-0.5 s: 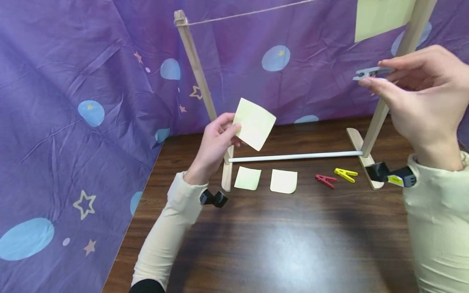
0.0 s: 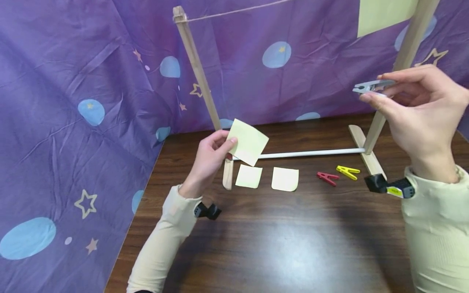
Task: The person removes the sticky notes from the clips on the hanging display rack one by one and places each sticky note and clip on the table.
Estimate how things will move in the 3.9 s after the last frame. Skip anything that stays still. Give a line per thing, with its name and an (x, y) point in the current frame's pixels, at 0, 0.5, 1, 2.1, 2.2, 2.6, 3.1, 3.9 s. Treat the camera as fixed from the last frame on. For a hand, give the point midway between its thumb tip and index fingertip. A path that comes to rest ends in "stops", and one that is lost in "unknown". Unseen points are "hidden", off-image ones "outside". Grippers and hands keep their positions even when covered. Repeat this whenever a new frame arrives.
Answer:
pale yellow sticky note: (248, 142) (249, 153) (249, 166) (253, 189) (253, 191) (256, 195) (259, 200) (261, 202)
light blue clothespin: (373, 86) (378, 103) (377, 116) (356, 159) (355, 163) (344, 170) (334, 186) (330, 197)
left hand: (244, 139) (246, 152) (245, 164) (248, 183) (249, 185) (252, 192) (255, 197) (256, 202)
right hand: (380, 87) (385, 104) (387, 116) (362, 160) (360, 163) (353, 172) (344, 187) (339, 196)

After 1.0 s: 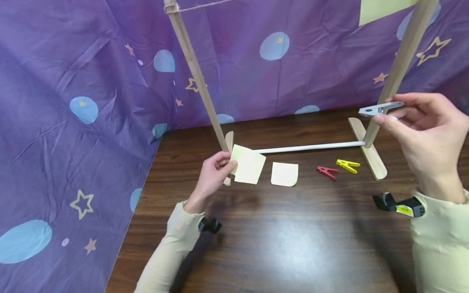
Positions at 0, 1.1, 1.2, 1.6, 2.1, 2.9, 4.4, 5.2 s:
pale yellow sticky note: (248, 163) (252, 186) (252, 187) (255, 191) (258, 197) (260, 199) (261, 204) (261, 206)
light blue clothespin: (380, 109) (358, 154) (356, 157) (345, 165) (334, 182) (330, 192) (330, 194) (331, 197)
left hand: (243, 160) (247, 180) (248, 182) (252, 188) (255, 193) (256, 198) (255, 200) (257, 193)
right hand: (390, 109) (363, 154) (361, 158) (353, 167) (345, 181) (340, 191) (342, 188) (385, 139)

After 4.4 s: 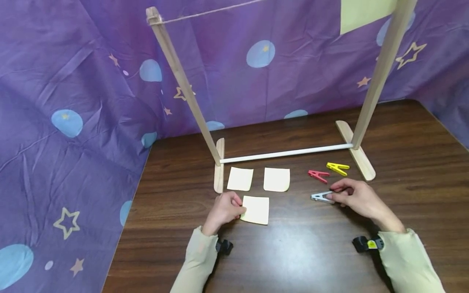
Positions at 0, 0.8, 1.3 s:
left hand: (249, 206) (251, 199) (269, 144)
right hand: (333, 190) (372, 141) outside

